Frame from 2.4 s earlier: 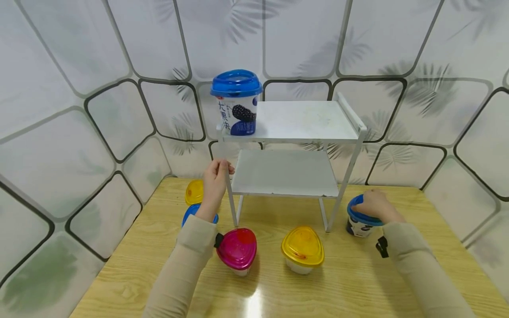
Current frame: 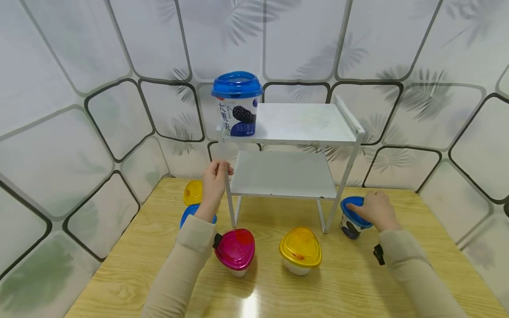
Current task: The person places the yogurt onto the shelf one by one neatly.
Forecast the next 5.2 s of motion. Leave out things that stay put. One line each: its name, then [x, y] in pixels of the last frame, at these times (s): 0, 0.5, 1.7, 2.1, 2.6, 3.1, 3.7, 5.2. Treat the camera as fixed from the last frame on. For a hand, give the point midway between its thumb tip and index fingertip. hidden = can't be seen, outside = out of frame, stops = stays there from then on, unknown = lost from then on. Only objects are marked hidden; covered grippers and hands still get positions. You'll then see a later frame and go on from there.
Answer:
blue-lidded blackberry yogurt cup: [355, 218] [356, 218] [355, 214] [357, 214] [357, 214] [357, 213] [358, 213] [366, 198]
right hand: [357, 205] [355, 203] [355, 197] [363, 201] [369, 207] [362, 217] [355, 216] [366, 199]

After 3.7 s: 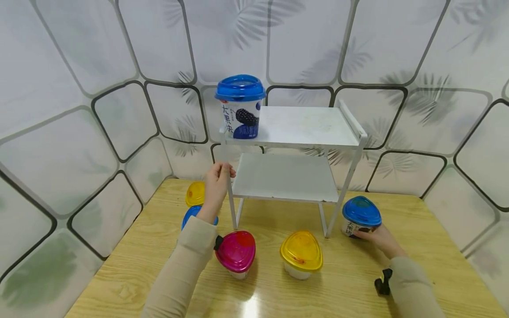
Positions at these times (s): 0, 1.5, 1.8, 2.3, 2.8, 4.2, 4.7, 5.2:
blue-lidded blackberry yogurt cup: [360, 217] [369, 202] [378, 191] [399, 172] [419, 154] [344, 108] [317, 107] [304, 107]
right hand: [358, 220] [369, 203] [375, 192] [394, 174] [413, 157] [341, 111] [317, 111] [307, 110]

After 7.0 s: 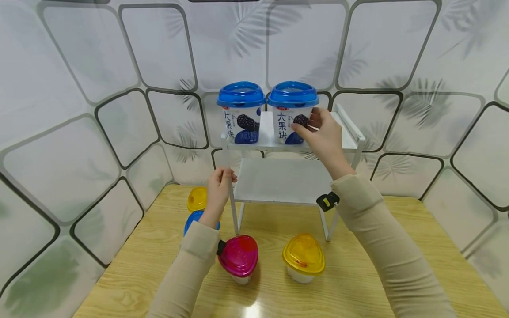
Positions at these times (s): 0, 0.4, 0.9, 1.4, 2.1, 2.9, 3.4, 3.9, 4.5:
right hand: [299, 118] [299, 118] [305, 121] [312, 139] [301, 194] [298, 235] [296, 246] [298, 246] [300, 241]

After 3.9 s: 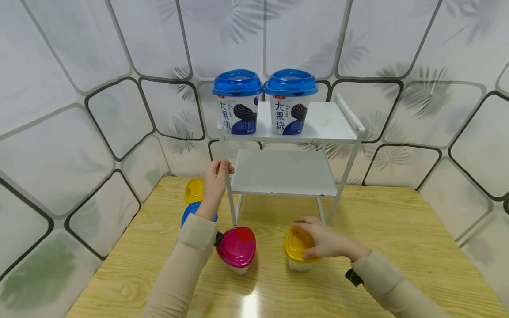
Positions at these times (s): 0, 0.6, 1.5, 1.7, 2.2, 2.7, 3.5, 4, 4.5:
yellow-lidded mango yogurt cup: [302, 247] [304, 246] [308, 244] [308, 243] [318, 244] [318, 242] [318, 245] [316, 244] [315, 242]
right hand: [296, 238] [298, 233] [302, 230] [306, 230] [316, 234] [315, 234] [316, 229] [315, 234] [314, 233]

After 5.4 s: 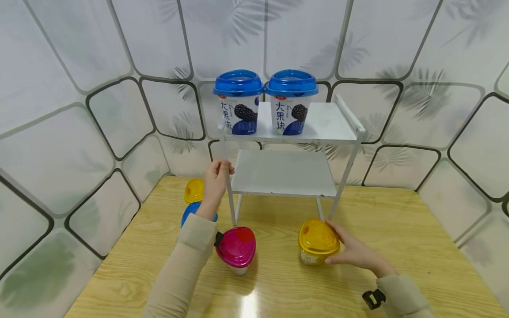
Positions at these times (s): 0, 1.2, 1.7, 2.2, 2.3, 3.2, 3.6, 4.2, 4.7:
yellow-lidded mango yogurt cup: [317, 242] [317, 242] [317, 241] [313, 240] [309, 242] [275, 235] stops
right hand: [325, 238] [319, 246] [315, 246] [316, 241] [316, 239] [294, 227] [279, 225] [272, 229] [278, 229]

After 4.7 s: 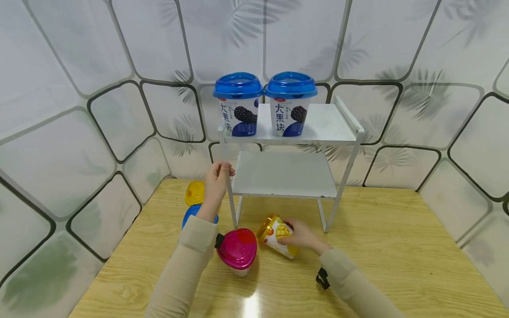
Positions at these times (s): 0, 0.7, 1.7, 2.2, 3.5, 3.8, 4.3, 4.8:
yellow-lidded mango yogurt cup: [278, 237] [287, 229] [343, 132] [345, 114] [349, 110] [348, 109] [346, 106] [345, 106]
right hand: [279, 231] [290, 223] [344, 138] [347, 120] [352, 111] stops

